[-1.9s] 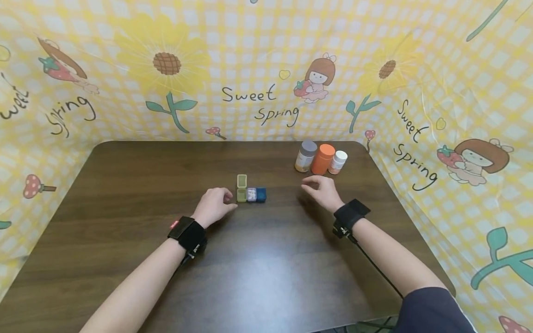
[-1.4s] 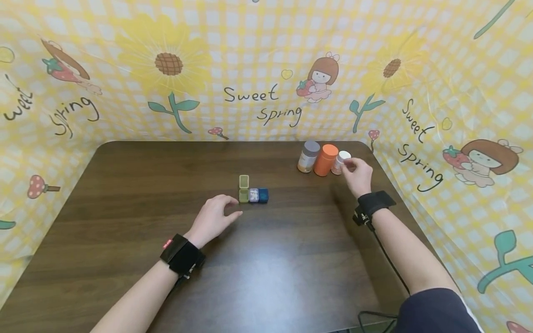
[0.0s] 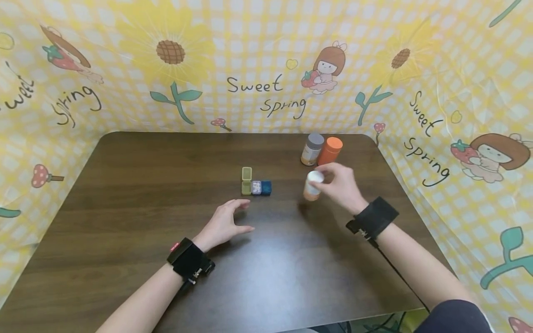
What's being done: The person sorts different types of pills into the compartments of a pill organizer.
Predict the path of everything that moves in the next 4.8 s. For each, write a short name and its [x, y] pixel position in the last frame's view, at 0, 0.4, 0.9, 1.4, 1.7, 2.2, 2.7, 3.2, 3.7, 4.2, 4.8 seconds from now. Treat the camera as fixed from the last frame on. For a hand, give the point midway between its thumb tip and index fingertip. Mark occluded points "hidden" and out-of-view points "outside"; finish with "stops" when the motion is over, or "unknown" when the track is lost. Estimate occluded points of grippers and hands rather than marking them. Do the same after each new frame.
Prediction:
small white pill bottle: [312, 189] [270, 210] [256, 217] stops
white bottle cap: [316, 177] [271, 198] [257, 207] stops
left hand: [243, 214] [247, 212] [252, 212] [252, 217] stops
right hand: [305, 176] [261, 200] [246, 210] [245, 207] [245, 209] [247, 209] [254, 208] [246, 213] [241, 207] [253, 206] [246, 213]

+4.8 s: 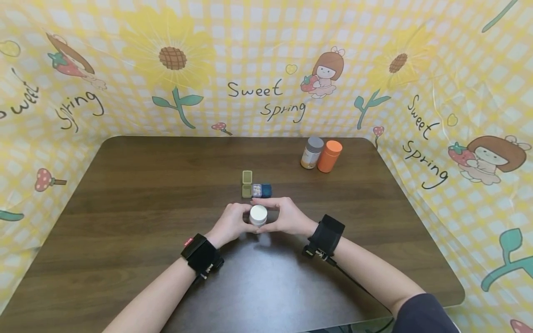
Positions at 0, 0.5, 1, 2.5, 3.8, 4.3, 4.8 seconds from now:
white bottle cap: [258, 213] [259, 211] [258, 212] [259, 214] [258, 212] [274, 199] [291, 194]
right hand: [247, 215] [246, 210] [254, 209] [251, 211] [245, 216] [260, 202] [278, 194]

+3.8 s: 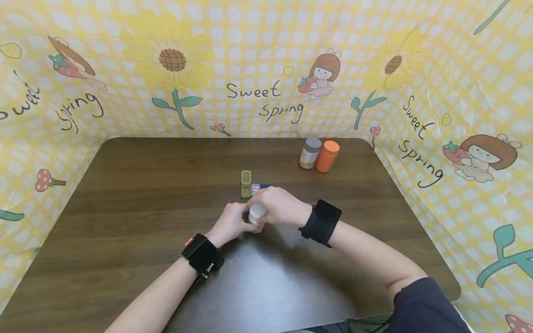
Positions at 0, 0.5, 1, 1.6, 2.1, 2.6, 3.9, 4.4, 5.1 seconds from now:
small white pill bottle: [257, 219] [257, 218] [257, 217] [257, 217] [257, 217] [257, 217] [263, 193] [265, 181] [262, 182]
white bottle cap: [257, 210] [272, 198] [289, 193] [296, 197] [298, 200] [297, 200] [297, 200] hidden hidden
left hand: [253, 221] [252, 223] [253, 223] [253, 223] [253, 222] [253, 219] [235, 193] [235, 189] [239, 190]
right hand: [244, 215] [259, 201] [276, 193] [283, 197] [286, 200] [273, 203] [254, 194] [257, 183] [256, 180]

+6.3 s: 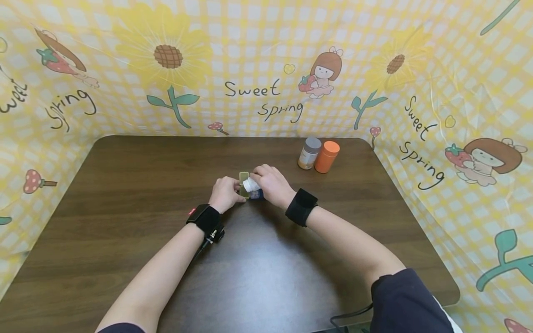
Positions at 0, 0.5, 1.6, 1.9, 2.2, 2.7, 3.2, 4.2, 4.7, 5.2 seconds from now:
right hand: [248, 178] [246, 178] [241, 177] [240, 178] [239, 180] [239, 176] [238, 179] stops

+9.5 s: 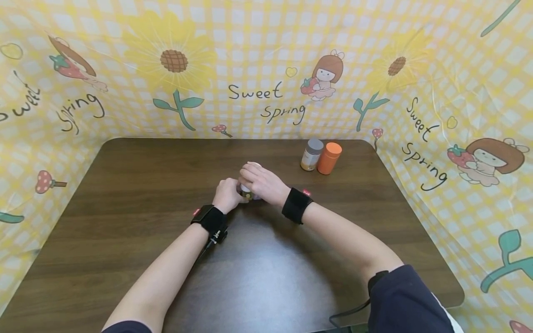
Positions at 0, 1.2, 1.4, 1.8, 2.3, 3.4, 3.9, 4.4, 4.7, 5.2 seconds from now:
small white pill bottle: [247, 185] [250, 176] [251, 176] [251, 183] [251, 185] [257, 180] [255, 196] [257, 217] [256, 223] [259, 224]
left hand: [238, 196] [236, 196] [237, 196] [239, 192] [242, 190] [240, 189] [236, 188] [235, 206] [245, 225] [255, 224]
right hand: [238, 179] [235, 184] [235, 184] [240, 179] [240, 181] [249, 180] [246, 198] [248, 218] [247, 224] [249, 227]

